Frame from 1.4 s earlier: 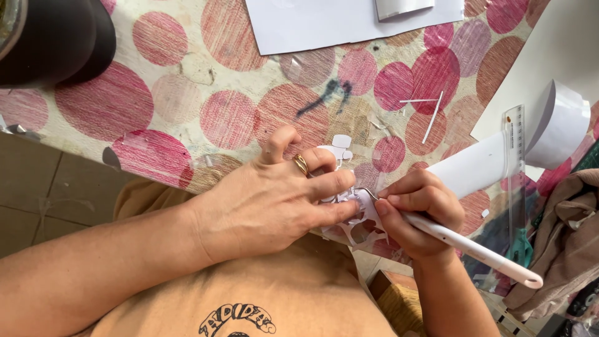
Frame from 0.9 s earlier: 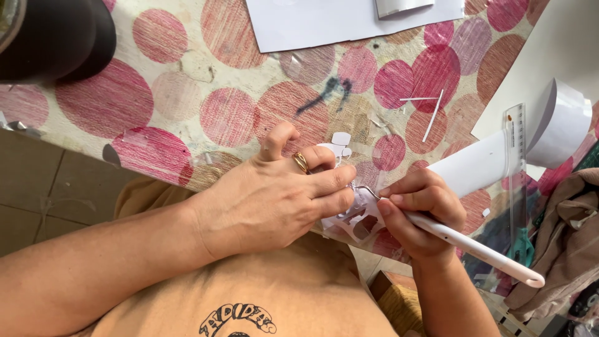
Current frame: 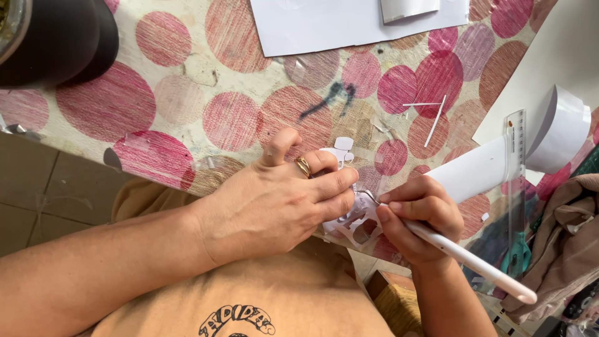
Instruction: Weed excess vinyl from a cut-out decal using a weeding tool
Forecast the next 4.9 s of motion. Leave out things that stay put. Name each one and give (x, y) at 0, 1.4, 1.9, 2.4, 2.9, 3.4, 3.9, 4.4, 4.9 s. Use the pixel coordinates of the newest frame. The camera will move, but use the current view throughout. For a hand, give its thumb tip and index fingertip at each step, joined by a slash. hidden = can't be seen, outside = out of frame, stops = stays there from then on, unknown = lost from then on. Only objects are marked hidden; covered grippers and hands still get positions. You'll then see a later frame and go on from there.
white weeding tool: (456, 250) (380, 269) (388, 292) (390, 293) (391, 296) (408, 282) (366, 247) (373, 250) (403, 265)
white excess vinyl strip: (356, 215) (354, 220) (351, 224) (352, 221) (352, 221) (351, 224) (343, 227) (346, 225) (348, 224)
left hand: (318, 208)/(347, 193) (319, 208)/(336, 199) (316, 201)/(325, 200) (314, 205)/(330, 197) (314, 203)/(327, 198) (316, 201)/(328, 198) (320, 207)/(334, 196) (321, 208)/(331, 198) (314, 203)/(328, 199)
right hand: (380, 208)/(398, 215) (363, 227)/(386, 203) (368, 226)/(368, 215) (369, 230)/(369, 219) (369, 233)/(370, 223) (391, 210)/(398, 198) (359, 198)/(362, 191) (364, 198)/(369, 194) (387, 216)/(399, 211)

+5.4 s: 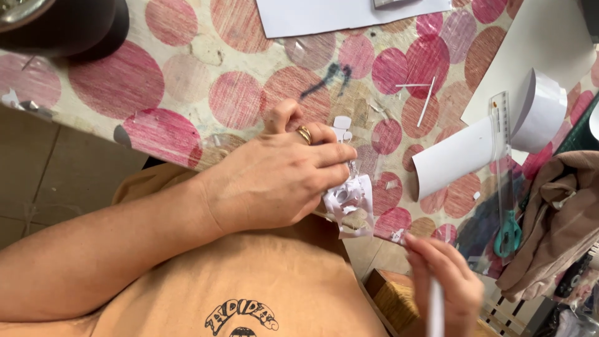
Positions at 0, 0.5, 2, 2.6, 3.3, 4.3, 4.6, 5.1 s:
white weeding tool: (436, 300) (382, 278) (397, 285) (397, 287) (397, 288) (397, 290) (399, 292) (403, 297)
white excess vinyl strip: (352, 201) (351, 201) (357, 207) (358, 209) (359, 211) (360, 215) (361, 216) (363, 222)
right hand: (408, 254)/(410, 240) (355, 227)/(356, 220) (371, 241)/(373, 231) (372, 243)/(373, 235) (371, 243)/(370, 239) (373, 246)/(369, 244) (374, 249)/(370, 247) (377, 259)/(372, 256)

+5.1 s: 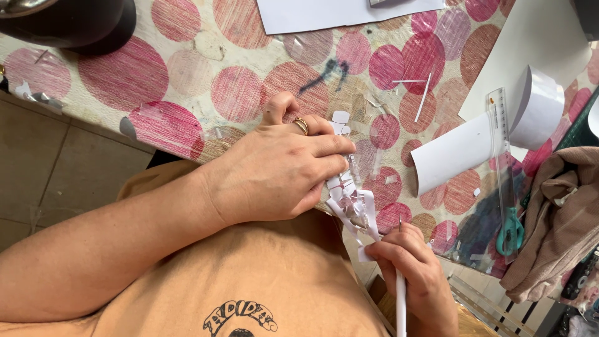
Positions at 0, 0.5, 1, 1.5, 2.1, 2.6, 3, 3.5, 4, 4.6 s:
white weeding tool: (401, 289) (409, 301) (418, 319) (419, 334) (466, 231) (459, 219) (518, 288) (517, 288) (440, 234) (428, 240)
white excess vinyl strip: (359, 214) (368, 225) (373, 248) (367, 263) (398, 209) hidden hidden hidden hidden hidden
left hand: (321, 184)/(328, 172) (319, 180)/(334, 171) (329, 185)/(343, 173) (309, 191)/(326, 173) (169, 218)/(180, 186) (244, 189)/(258, 170) (315, 179)/(335, 160) (328, 182)/(347, 166) (338, 187)/(349, 166) (336, 185)/(350, 161)
right hand: (375, 253)/(369, 249) (382, 268)/(377, 260) (389, 290)/(382, 285) (386, 308)/(379, 305) (417, 207)/(415, 209) (456, 203)/(465, 205) (532, 254)/(531, 268) (548, 293)/(518, 268) (371, 199)/(389, 205) (370, 195)/(386, 206)

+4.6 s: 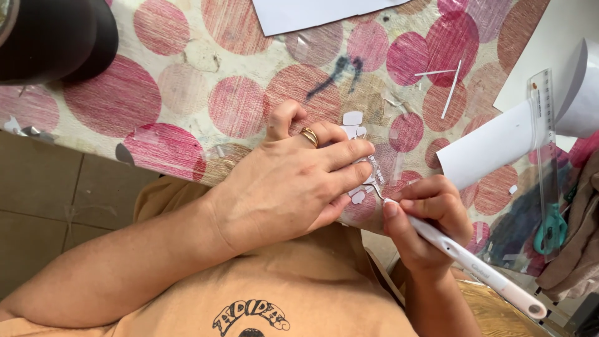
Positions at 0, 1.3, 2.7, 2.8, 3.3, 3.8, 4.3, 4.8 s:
white weeding tool: (459, 253) (441, 258) (441, 265) (443, 264) (442, 261) (443, 268) (361, 247) (379, 254)
left hand: (352, 195)/(367, 167) (349, 195)/(364, 167) (346, 194)/(360, 168) (348, 196)/(361, 167) (348, 195)/(363, 167) (346, 193)/(362, 166) (343, 185)/(354, 172) (343, 185)/(351, 173)
right hand: (390, 202)/(409, 213) (375, 213)/(397, 219) (376, 219)/(392, 230) (376, 225)/(393, 234) (374, 220)/(393, 228) (394, 217)/(416, 225) (352, 198)/(359, 182) (370, 193)/(371, 190)

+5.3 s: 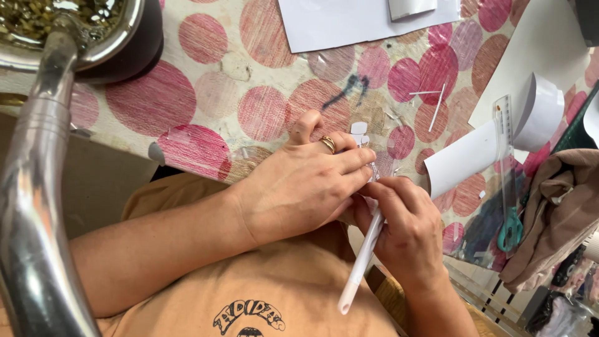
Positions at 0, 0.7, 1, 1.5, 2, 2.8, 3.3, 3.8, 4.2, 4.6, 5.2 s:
white weeding tool: (369, 243) (375, 239) (385, 241) (460, 309) (459, 323) (458, 327) (450, 327) (463, 336) (454, 331) (455, 331) (450, 328)
left hand: (358, 186)/(359, 178) (359, 192)/(363, 176) (356, 189)/(366, 173) (352, 200)/(368, 171) (361, 204)/(373, 175) (361, 207)/(373, 178) (362, 205)/(376, 176) (369, 206)/(379, 170) (369, 203)/(379, 169) stops
right hand: (356, 200)/(365, 186) (369, 192)/(372, 182) (379, 192)/(384, 190) (432, 271)/(443, 274) (445, 286)/(439, 278) (444, 289)/(446, 281) (439, 286)/(433, 279) (440, 284)/(433, 279) (424, 279)/(437, 285) (424, 281)/(441, 287) (425, 278)/(432, 272)

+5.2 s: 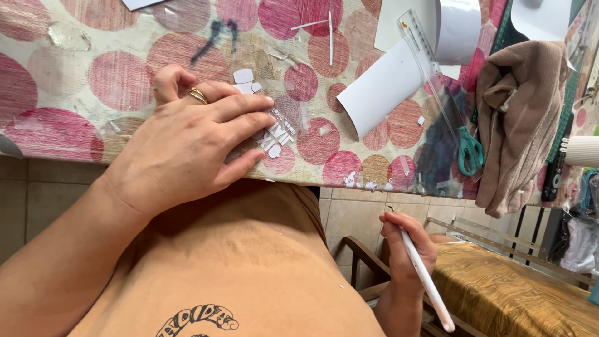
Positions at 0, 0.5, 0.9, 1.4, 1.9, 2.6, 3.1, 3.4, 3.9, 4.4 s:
white weeding tool: (419, 267) (419, 257) (413, 258) (383, 207) (365, 185) (357, 189) (361, 176) (362, 175) (357, 180) (363, 180)
left hand: (262, 150)/(271, 117) (258, 153)/(268, 117) (258, 150)/(269, 122) (262, 151)/(269, 121) (260, 150)/(283, 119) (266, 160)/(271, 132) stops
right hand: (386, 225)/(390, 216) (388, 223)/(391, 211) (399, 221)/(390, 205) (329, 180)/(342, 173) (310, 157)/(325, 163) (305, 161)/(322, 167) (307, 157)/(327, 165) (308, 156)/(328, 164) (304, 160)/(324, 166) (306, 162)/(327, 167)

